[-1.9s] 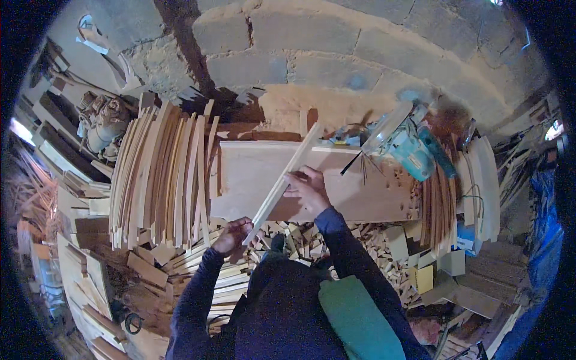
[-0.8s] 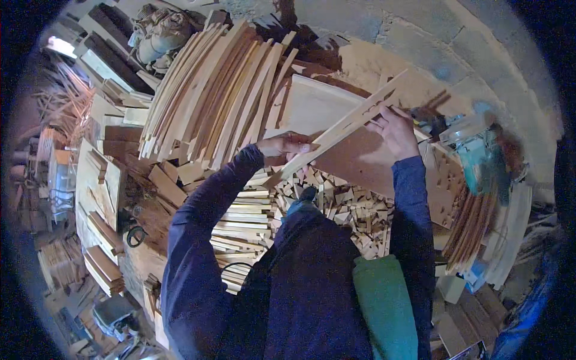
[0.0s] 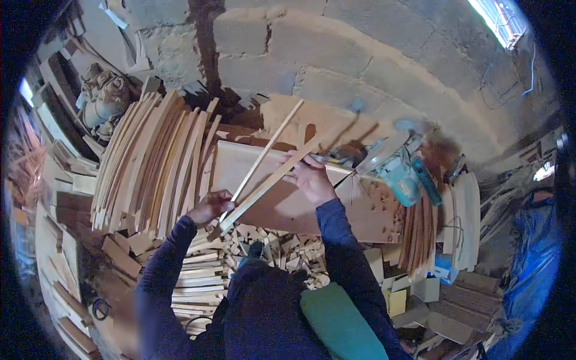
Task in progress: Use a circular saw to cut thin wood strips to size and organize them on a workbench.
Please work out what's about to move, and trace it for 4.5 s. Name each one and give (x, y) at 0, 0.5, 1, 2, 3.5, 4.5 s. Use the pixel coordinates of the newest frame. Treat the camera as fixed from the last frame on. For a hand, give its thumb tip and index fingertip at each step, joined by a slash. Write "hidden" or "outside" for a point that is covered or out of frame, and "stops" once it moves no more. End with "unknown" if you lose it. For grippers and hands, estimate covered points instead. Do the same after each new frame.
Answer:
pair of thin wood strips: (266, 176) (281, 171) (283, 191) (290, 194) (305, 175) (310, 172)
left hand: (232, 204)/(232, 201) (235, 207)/(230, 202) (232, 218)/(230, 212) (238, 218)/(238, 210) (264, 173)/(267, 163) (266, 166)/(266, 154)
right hand: (298, 164)/(290, 153) (292, 169)/(287, 162) (287, 189)/(283, 188) (295, 198)/(292, 191) (334, 199)/(336, 195) (341, 181)/(349, 174)

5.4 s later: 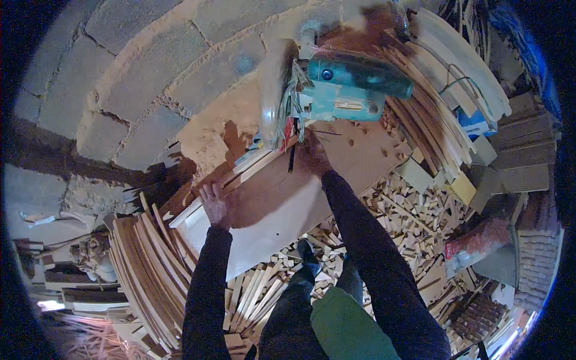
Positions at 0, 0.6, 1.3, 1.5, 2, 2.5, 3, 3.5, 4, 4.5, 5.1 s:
pair of thin wood strips: (259, 166) (258, 164) (252, 171) (244, 174) (243, 175) (248, 171) (245, 172) (241, 176) (245, 177) (251, 169) (250, 168)
left hand: (235, 192)/(217, 185) (243, 179)/(225, 172) (208, 218)/(209, 213) (206, 228)/(208, 223) (196, 226)/(188, 224) (196, 225)/(190, 222) (212, 214)/(193, 210) (259, 168)/(246, 148) (261, 165)/(252, 152) stops
right hand: (300, 144)/(299, 132) (308, 151)/(313, 137) (368, 255)/(369, 251) (351, 255)/(354, 250) (348, 259)/(348, 254) (346, 263)/(346, 259) (346, 265)/(346, 261) (353, 268)/(355, 264) (356, 260)/(358, 256) (325, 73)/(330, 41) (325, 83)/(324, 54)

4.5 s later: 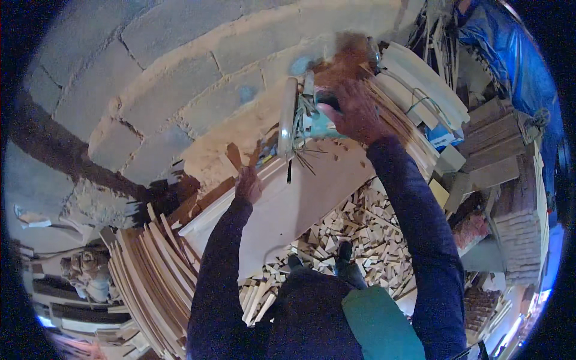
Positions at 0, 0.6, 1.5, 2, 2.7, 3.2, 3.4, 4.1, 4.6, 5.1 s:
pair of thin wood strips: (248, 186) (249, 184) (249, 186) (248, 183) (247, 185) (245, 188) (247, 189) (250, 193) (270, 187) (345, 187)
teal circular saw: (322, 117) (324, 118) (318, 140) (319, 132) (319, 119) (319, 121) (325, 117) (324, 105) stops
left hand: (261, 180)/(254, 171) (261, 181)/(253, 169) (259, 181)/(252, 168) (258, 182)/(252, 169) (259, 179)/(253, 164) (255, 189)/(247, 171) (235, 210)/(226, 197) (211, 239)/(206, 236) (241, 241)/(232, 227) (324, 251)/(321, 244)
right hand: (326, 105)/(329, 84) (324, 111)/(322, 92) (319, 155)/(328, 133) (326, 144)/(327, 124) (339, 114)/(335, 103) (342, 117)/(336, 105) (341, 108)/(328, 94) (343, 95)/(335, 74) (344, 95)/(335, 77) (381, 209)/(377, 203)

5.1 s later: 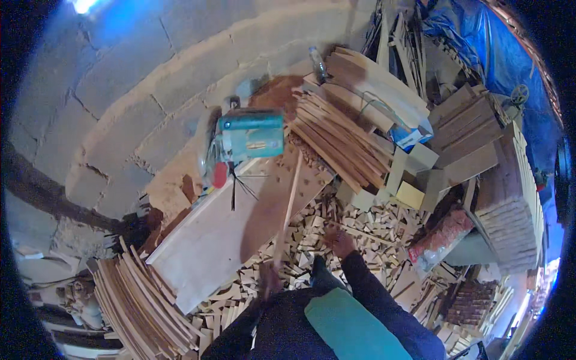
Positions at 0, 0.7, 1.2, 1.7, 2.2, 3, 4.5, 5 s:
pair of thin wood strips: (289, 209) (312, 151) (315, 148) hidden hidden hidden hidden hidden
pair of thin wood strips: (149, 283) (149, 283) (149, 283) (149, 283) (152, 285) (149, 273) (174, 238) (184, 250)
left hand: (278, 272)/(274, 265) (337, 170)/(328, 168) (317, 231)/(316, 234) (211, 307)/(207, 306) (175, 301)/(166, 301) (173, 288)/(169, 288) (197, 267)/(201, 261) (200, 274)/(210, 268)
right hand: (333, 226)/(330, 220) (369, 209)/(361, 207) (348, 215)/(343, 216) (334, 239)/(327, 242) (304, 265)/(305, 266) (268, 270)/(267, 271) (170, 235)/(177, 238) (181, 234)/(183, 238)

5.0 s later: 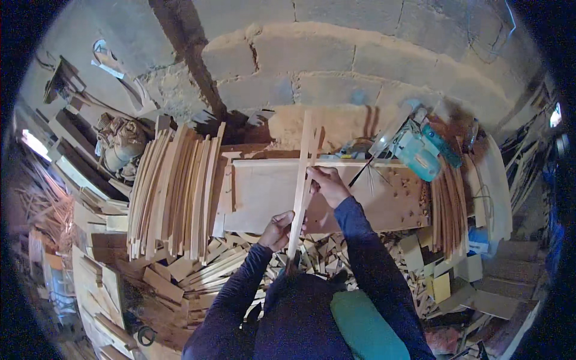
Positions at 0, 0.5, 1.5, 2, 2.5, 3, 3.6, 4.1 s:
pair of thin wood strips: (301, 184) (308, 186) (319, 201) (324, 172) (325, 170) (328, 168) (329, 168) (333, 166)
left hand: (291, 213)/(302, 216) (300, 220)/(298, 218) (268, 216)/(272, 209) (284, 183)/(284, 171) (290, 174)/(290, 164) (304, 173)/(300, 162) (304, 171)/(301, 159) (310, 172)/(308, 154)
right hand: (309, 170)/(305, 174) (314, 175)/(306, 177) (345, 197)/(354, 193) (356, 177)/(358, 175) (347, 177)/(349, 176) (349, 177)/(354, 173) (364, 173)/(361, 171) (363, 173)/(365, 169)

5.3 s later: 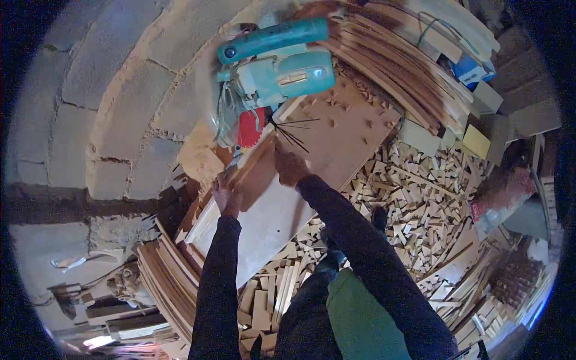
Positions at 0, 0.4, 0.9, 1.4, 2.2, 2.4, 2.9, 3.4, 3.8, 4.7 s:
pair of thin wood strips: (243, 166) (243, 169) (239, 176) (239, 185) (246, 194) (240, 191) (242, 182) (246, 172) (240, 179) (243, 178)
left hand: (239, 184)/(229, 174) (240, 184)/(224, 180) (210, 231)/(203, 229) (202, 239)/(201, 234) (214, 251)/(207, 245) (204, 245)/(201, 242) (193, 238)/(194, 232) (249, 178)/(229, 168) (223, 208)/(207, 209) (204, 240)/(195, 238)
right hand: (284, 172)/(277, 141) (283, 159)/(281, 135) (284, 136)/(287, 122) (291, 132)/(290, 127) (293, 134)/(291, 133) (292, 134)/(290, 131) (292, 132)/(291, 125) (283, 134)/(280, 128) (286, 134)/(282, 133) (290, 129)/(286, 125)

